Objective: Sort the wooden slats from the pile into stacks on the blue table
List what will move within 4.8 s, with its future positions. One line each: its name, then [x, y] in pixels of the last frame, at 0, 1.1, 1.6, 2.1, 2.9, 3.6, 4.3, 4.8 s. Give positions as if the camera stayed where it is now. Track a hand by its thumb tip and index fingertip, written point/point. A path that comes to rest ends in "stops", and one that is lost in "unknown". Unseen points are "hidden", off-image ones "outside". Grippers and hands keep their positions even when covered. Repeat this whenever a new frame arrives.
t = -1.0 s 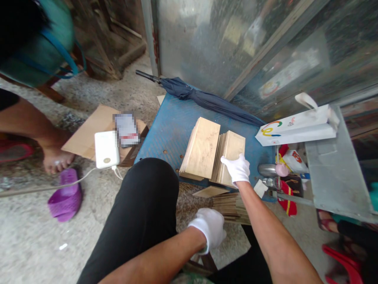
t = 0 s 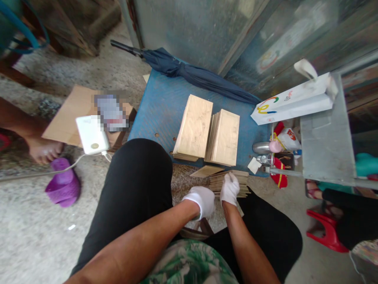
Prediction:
pale wooden slat: [207, 171] [202, 179] [213, 193] [248, 219] [239, 220] [214, 189] [223, 190] [236, 155]
left hand: [215, 207]/[208, 202] [198, 196]/[195, 192] [203, 191]/[204, 186] [229, 218]/[227, 213] [245, 237]/[226, 209] [220, 207]/[214, 198] [230, 210]/[224, 201] [211, 195]/[208, 199]

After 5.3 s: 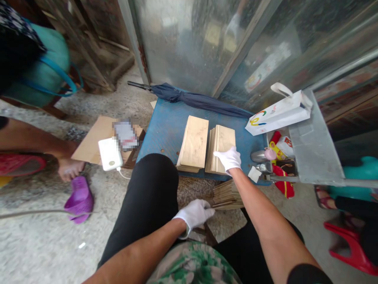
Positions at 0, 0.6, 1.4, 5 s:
left hand: [213, 211]/[211, 214] [214, 213]/[213, 216] [212, 209]/[210, 210] [231, 216]/[222, 216]
right hand: [215, 155]/[231, 150] [212, 152]/[230, 148] [246, 149]/[235, 156] [246, 206]/[220, 197]

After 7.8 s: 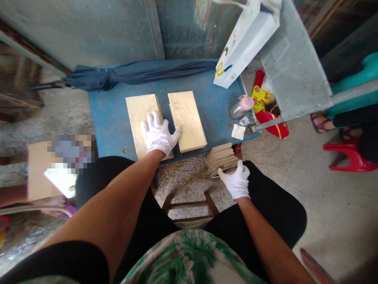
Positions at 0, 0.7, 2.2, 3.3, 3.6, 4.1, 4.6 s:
pale wooden slat: [227, 168] [291, 134] [211, 122] stops
right hand: [220, 170]/[241, 160] [263, 129]/[312, 106] [193, 98]/[207, 98] [225, 154]/[238, 146] [218, 172]/[243, 161] [216, 171]/[239, 157] [220, 168]/[239, 154]

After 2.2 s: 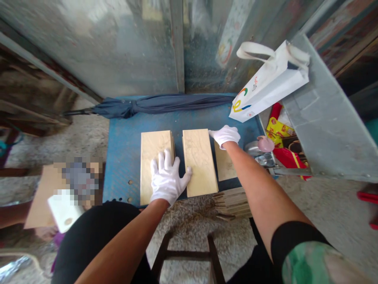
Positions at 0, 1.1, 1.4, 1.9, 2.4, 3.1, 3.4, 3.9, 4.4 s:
pale wooden slat: hidden hidden hidden [237, 218] [239, 221] [286, 219] [253, 186] [230, 163] [226, 159]
right hand: [209, 132]/[223, 133] [239, 199]/[255, 189] [228, 220]/[260, 210] [227, 216]/[256, 203] [232, 218]/[257, 204] [272, 191]/[325, 171] unknown

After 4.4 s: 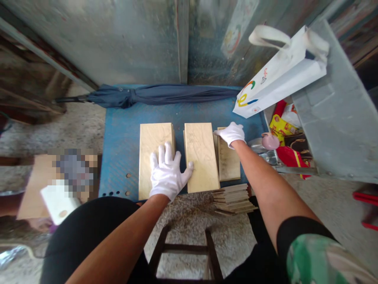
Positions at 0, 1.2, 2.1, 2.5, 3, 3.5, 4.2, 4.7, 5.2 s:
pale wooden slat: hidden hidden [235, 214] [236, 215] [235, 216] [239, 218] [261, 206] [245, 176] [236, 158]
right hand: [214, 134]/[229, 128] [235, 198]/[255, 185] [223, 212]/[256, 207] [225, 209]/[253, 203] [229, 210]/[254, 203] [239, 205]/[254, 199] [260, 180]/[287, 167] unknown

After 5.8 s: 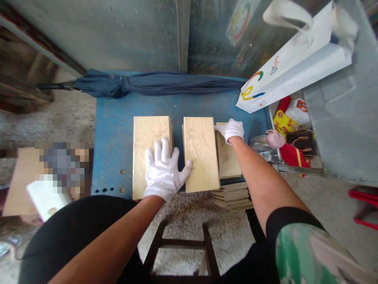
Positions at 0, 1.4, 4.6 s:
pale wooden slat: hidden [234, 207] [233, 151]
right hand: [213, 128]/[228, 126] [235, 207]/[260, 196] [219, 122]/[234, 121]

